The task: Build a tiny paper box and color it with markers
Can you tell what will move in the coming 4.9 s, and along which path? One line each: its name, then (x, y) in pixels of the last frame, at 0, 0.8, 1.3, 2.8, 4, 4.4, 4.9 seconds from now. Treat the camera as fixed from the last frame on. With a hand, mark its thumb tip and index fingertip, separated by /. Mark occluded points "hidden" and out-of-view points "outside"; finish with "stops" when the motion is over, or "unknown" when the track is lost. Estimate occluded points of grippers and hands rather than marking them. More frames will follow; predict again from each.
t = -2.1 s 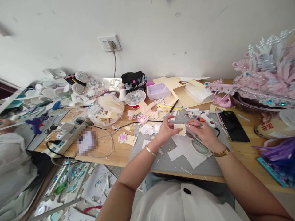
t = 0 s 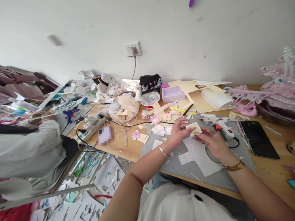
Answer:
small cream paper box lid: (194, 129) (206, 124) (201, 125) (196, 124) stops
small cream paper box base: hidden (170, 130) (171, 131) (194, 126) stops
left hand: (195, 128)/(188, 121) (163, 123)/(164, 123) (166, 137)/(172, 127) (199, 130)/(197, 125) (194, 132)/(189, 123) (192, 126)/(193, 124) (191, 125)/(194, 125)
right hand: (196, 133)/(196, 130) (208, 128)/(214, 126) (204, 128)/(208, 126) (196, 130)/(198, 122) (196, 130)/(202, 124) (195, 130)/(200, 125) (196, 131)/(200, 124)

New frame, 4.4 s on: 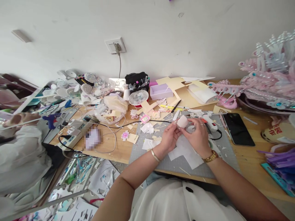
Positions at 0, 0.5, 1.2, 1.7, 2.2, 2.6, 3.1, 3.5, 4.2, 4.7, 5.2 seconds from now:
small cream paper box lid: (183, 122) (183, 122) (186, 121) (185, 122) (184, 123) (185, 123) (184, 123) (184, 123) (181, 125) (178, 130) (180, 126)
small cream paper box base: (182, 123) (182, 124) (179, 126) (181, 129) (181, 131) (181, 131) (181, 132) (181, 131) (178, 133) (176, 139) (176, 139)
left hand: (178, 123)/(180, 121) (178, 121)/(181, 121) (177, 122)/(179, 121) (168, 120)/(167, 115) (144, 122)/(142, 121) (148, 118)/(146, 117) (149, 117)/(147, 115) (144, 114)/(144, 118) (141, 127)/(139, 126) (144, 122)/(140, 122) (151, 128)/(151, 125)
right hand: (182, 127)/(187, 121) (183, 126)/(186, 120) (183, 126)/(188, 119) (183, 125)/(186, 122) (183, 125)/(184, 123) (183, 126)/(185, 122) (183, 126)/(185, 122) (183, 125)/(184, 123) (179, 129)/(182, 125) (175, 135)/(177, 129) (180, 131)/(179, 124)

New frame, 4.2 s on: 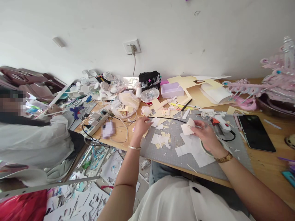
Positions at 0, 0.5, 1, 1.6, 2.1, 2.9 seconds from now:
small cream paper box lid: (191, 123) (187, 128) (189, 124) (196, 121) (202, 138) (203, 137)
left hand: (151, 122)/(149, 121) (154, 118)/(150, 118) (161, 123)/(161, 120) (164, 128)/(159, 122) (179, 147)/(169, 132) (185, 155)/(182, 153)
right hand: (188, 126)/(191, 123) (183, 132)/(186, 126) (188, 128)/(189, 122) (197, 126)/(197, 120) (195, 148)/(196, 138) (200, 129)/(199, 127)

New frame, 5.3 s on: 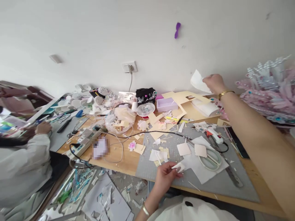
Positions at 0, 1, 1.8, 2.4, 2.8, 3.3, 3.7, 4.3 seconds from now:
left hand: (181, 167)/(180, 168) (200, 138)/(195, 138) (196, 135)/(193, 137) (187, 137)/(188, 135) (184, 133)/(187, 135) (193, 138)/(187, 130) (194, 134)/(187, 139) (193, 138)/(189, 135)

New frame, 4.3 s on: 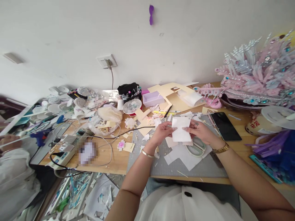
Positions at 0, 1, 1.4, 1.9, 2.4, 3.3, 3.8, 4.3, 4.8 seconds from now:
white tissue sheet: (181, 129) (181, 134) (182, 132) (183, 136) (181, 135) (179, 128) (179, 132) stops
left hand: (178, 129)/(175, 127) (174, 131)/(176, 131) (180, 136)/(178, 132) (182, 138)/(176, 129) (182, 137)/(178, 134) (177, 129)/(175, 126) (174, 129)/(174, 128) (176, 134)/(171, 126) (170, 143)/(168, 138)
right hand: (183, 130)/(181, 126) (186, 130)/(184, 132) (187, 124)/(182, 124) (181, 129)/(182, 132) (182, 126)/(184, 130) (181, 130)/(180, 126) (184, 130)/(182, 131) (179, 130)/(181, 130) (180, 129)/(181, 131)

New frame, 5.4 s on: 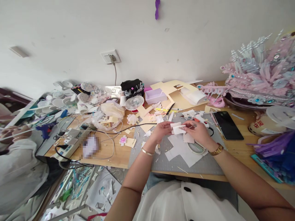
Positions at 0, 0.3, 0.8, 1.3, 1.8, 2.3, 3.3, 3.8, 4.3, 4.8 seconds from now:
small cream paper box base: (176, 125) (176, 125) (176, 125) (176, 125) (175, 123) (177, 124) (178, 124) (172, 131) (172, 131) hidden
white tissue sheet: (179, 130) (180, 127) (180, 125) (177, 123) (176, 121) (178, 123) (181, 125) (182, 127) (180, 125) (181, 127)
right hand: (180, 126)/(182, 127) (182, 125)/(182, 125) (183, 124)/(184, 123) (182, 127)/(176, 125) (182, 129)/(174, 125) (182, 125)/(179, 124) (183, 123)/(183, 123) (182, 124)/(179, 123) (182, 125)/(179, 124) (183, 127)/(182, 122)

